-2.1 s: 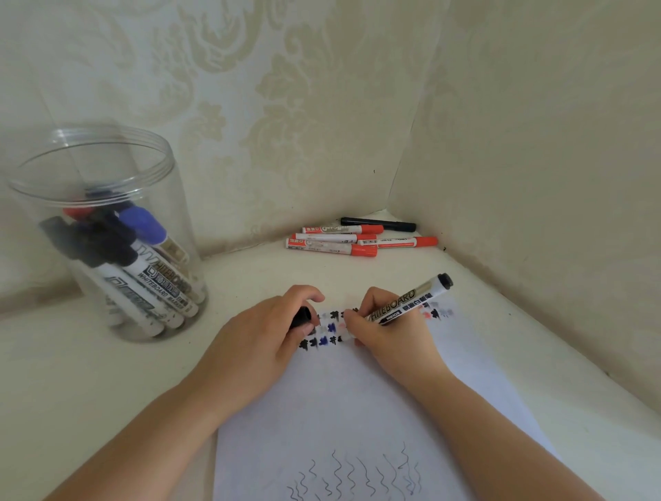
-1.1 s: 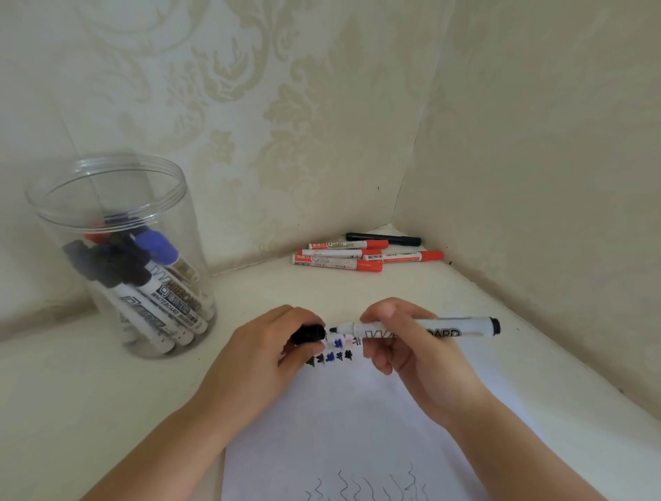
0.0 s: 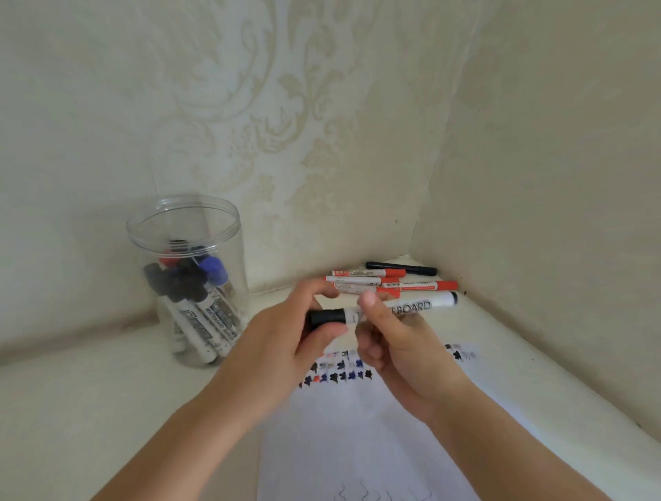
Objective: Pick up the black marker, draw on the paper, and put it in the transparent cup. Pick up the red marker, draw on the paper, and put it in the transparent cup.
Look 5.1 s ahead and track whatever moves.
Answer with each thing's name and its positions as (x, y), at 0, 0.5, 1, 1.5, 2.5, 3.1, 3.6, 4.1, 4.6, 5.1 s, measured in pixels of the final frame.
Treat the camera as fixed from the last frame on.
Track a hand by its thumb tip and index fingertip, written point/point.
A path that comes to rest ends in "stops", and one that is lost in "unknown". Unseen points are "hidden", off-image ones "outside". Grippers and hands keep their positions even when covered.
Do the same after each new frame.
white whiteboard marker with black cap: (384, 309) (84, 205) (194, 267) (200, 259) stops
red-capped marker with red label: (365, 289) (365, 289) (365, 289) (366, 295) (412, 341) (414, 355) (446, 336) (430, 348) stops
left hand: (355, 327)/(348, 307) outside/(11, 97) (199, 210)/(208, 218) (343, 291)/(349, 273) (388, 341)/(380, 346) (394, 356)/(381, 360) (339, 337)/(342, 321) (351, 349)/(356, 331) (350, 358)/(359, 340) (353, 357)/(361, 339)
right hand: (352, 289)/(359, 318) (321, 285)/(323, 289) (350, 304)/(349, 309) (391, 293)/(388, 284) (370, 324)/(389, 340) (372, 338)/(393, 357) (403, 324)/(403, 332) (385, 346)/(402, 362) (387, 352)/(406, 364) (388, 355)/(407, 364)

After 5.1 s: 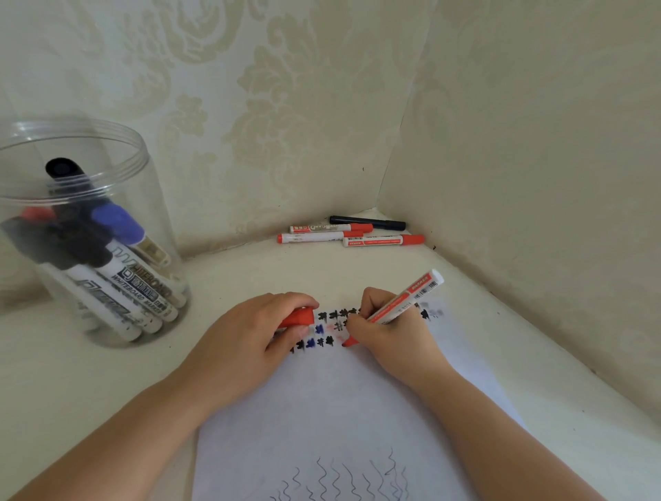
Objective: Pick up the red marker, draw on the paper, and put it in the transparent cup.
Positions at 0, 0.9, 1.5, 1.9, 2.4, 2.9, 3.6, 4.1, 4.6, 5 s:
red-capped marker with red label: (396, 307) (372, 325) (364, 282) outside (104, 181) (127, 205) (156, 233) stops
red-capped marker with red stripes: (383, 241) (383, 241) (383, 241) (383, 241) (383, 241) (383, 241) (368, 249) (368, 298) (377, 317) (406, 305)
left hand: (311, 326)/(321, 304) (328, 340)/(329, 323) (320, 298)/(312, 276) unknown
right hand: (352, 319)/(372, 329) (342, 315)/(363, 328) (341, 253)/(348, 286) (276, 241)/(269, 259) (247, 232)/(243, 243) (317, 234)/(314, 239) (391, 247)/(370, 237) (318, 306)/(346, 306) (329, 313)/(354, 321) (357, 309)/(372, 318)

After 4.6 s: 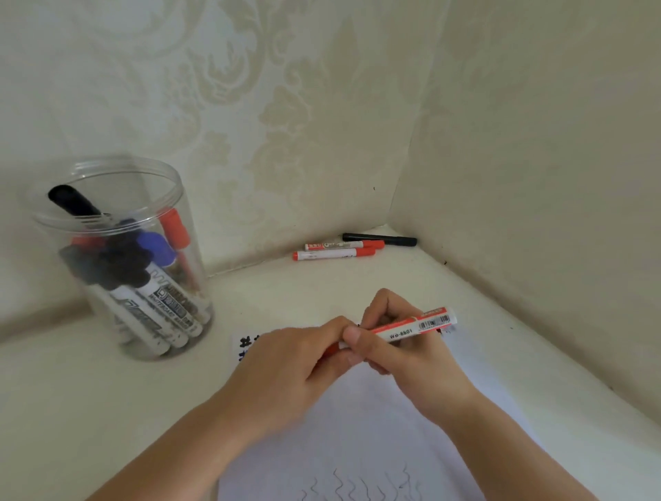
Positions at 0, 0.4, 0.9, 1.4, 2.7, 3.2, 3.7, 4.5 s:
red-capped marker with red stripes: (388, 333) (417, 320) (416, 321) (415, 320) (386, 339) (376, 317) outside (135, 235)
left hand: (368, 359)/(363, 340) (310, 321)/(321, 307) (328, 340)/(344, 310) (326, 340)/(337, 308) (353, 366)/(341, 348) (342, 350)/(337, 320) unknown
right hand: (343, 328)/(367, 337) (370, 325)/(384, 333) (374, 329)/(392, 338) (375, 329)/(392, 337) (363, 324)/(389, 344) (331, 330)/(337, 337) (277, 278)/(278, 293) (314, 280)/(311, 286)

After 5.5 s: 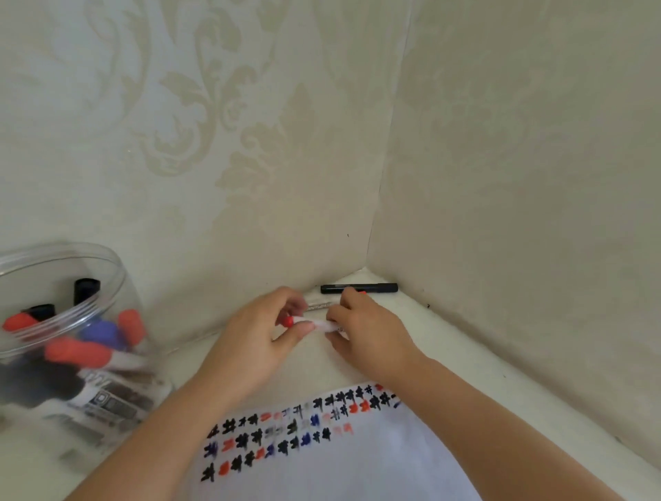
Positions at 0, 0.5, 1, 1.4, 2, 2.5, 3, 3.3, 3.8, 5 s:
white marker with red cap and red end: (324, 325) (400, 420) (403, 439) (397, 434) (409, 387) (408, 389) (420, 384) (419, 399) (391, 409) (110, 330)
left hand: (317, 322)/(311, 308) (358, 441)/(352, 456) (368, 477)/(356, 475) (364, 481)/(354, 467) (322, 421)/(326, 397) (321, 426)/(326, 397) (330, 434)/(327, 419) (326, 435)/(328, 420) (337, 443)/(335, 424) outside
right hand: (328, 325)/(333, 319) (336, 428)/(367, 439) (350, 445)/(373, 465) (342, 440)/(367, 457) (365, 396)/(388, 412) (364, 401)/(390, 414) (374, 393)/(391, 408) (359, 410)/(383, 419) (355, 428)/(365, 428) (329, 323)/(330, 357)

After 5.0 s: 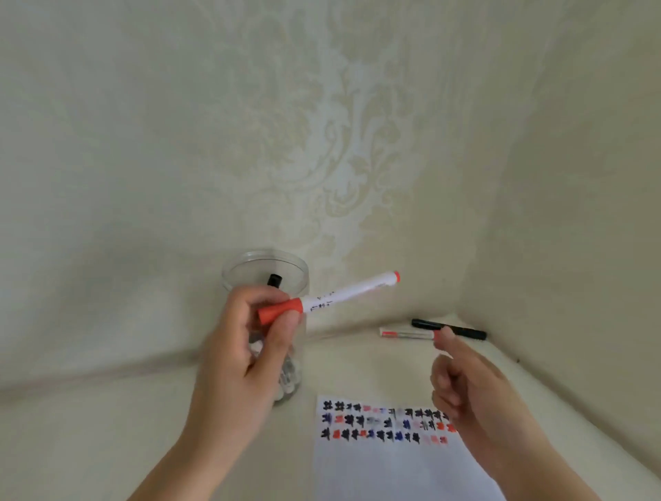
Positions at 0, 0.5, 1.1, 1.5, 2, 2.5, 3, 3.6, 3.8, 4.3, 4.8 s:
white marker with red cap and red end: (330, 296) (276, 274) (288, 295) stops
red-capped marker with printed barrel: (414, 334) (414, 334) (414, 334) (415, 330) (429, 351) (493, 421) (508, 439) (501, 437) (499, 432) (509, 414) (510, 422)
left hand: (309, 325)/(309, 309) (257, 231)/(266, 236) (394, 311)/(406, 306) (397, 334)/(394, 314) (411, 343)/(411, 340) (466, 426)/(469, 408) (481, 453)/(473, 456) (480, 454)/(472, 447) (480, 451)/(469, 438) (421, 406)/(436, 397) (417, 417)/(437, 397)
right hand: (441, 331)/(437, 358) (358, 345)/(359, 359) (404, 347)/(403, 354) (450, 363)/(448, 367) (448, 377)/(449, 353) (449, 424)/(460, 424) (465, 423)/(486, 451) (460, 416)/(478, 445) (455, 411)/(476, 437) (464, 409)/(489, 426) (468, 414)/(490, 433)

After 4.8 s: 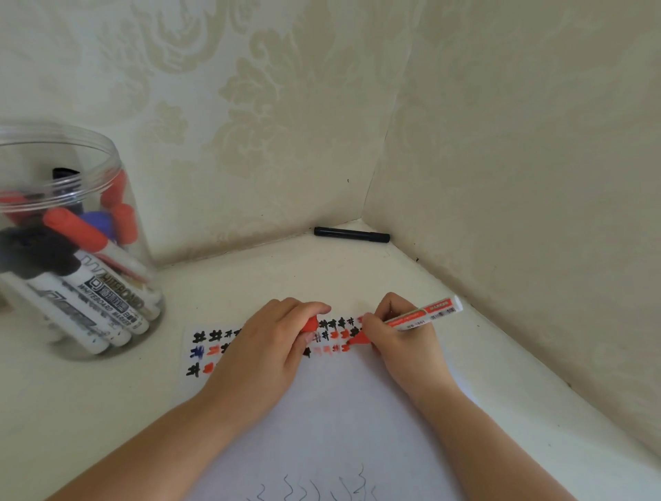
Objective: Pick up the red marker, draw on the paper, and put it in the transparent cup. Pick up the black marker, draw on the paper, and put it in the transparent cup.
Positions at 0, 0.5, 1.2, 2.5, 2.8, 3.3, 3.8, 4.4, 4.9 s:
red-capped marker with printed barrel: (406, 321) (414, 326) (392, 336) outside hidden hidden hidden hidden hidden
slim all-black marker: (352, 234) (352, 234) (352, 234) (352, 234) (352, 234) (352, 234) (357, 237) (393, 300) (376, 340)
left hand: (310, 332)/(332, 308) (320, 340)/(329, 321) (349, 346)/(331, 346) outside/(18, 91) (18, 123)/(59, 158) (321, 255)/(332, 236) (330, 244)/(335, 237) (350, 309)/(351, 275) (351, 357)/(343, 361)
right hand: (365, 320)/(385, 336) (364, 318)/(387, 329) (375, 315)/(361, 341) (278, 268)/(262, 282) (277, 267)/(262, 282) (360, 268)/(355, 278) (387, 261)/(384, 262) (343, 313)/(344, 311) (326, 329)/(351, 352)

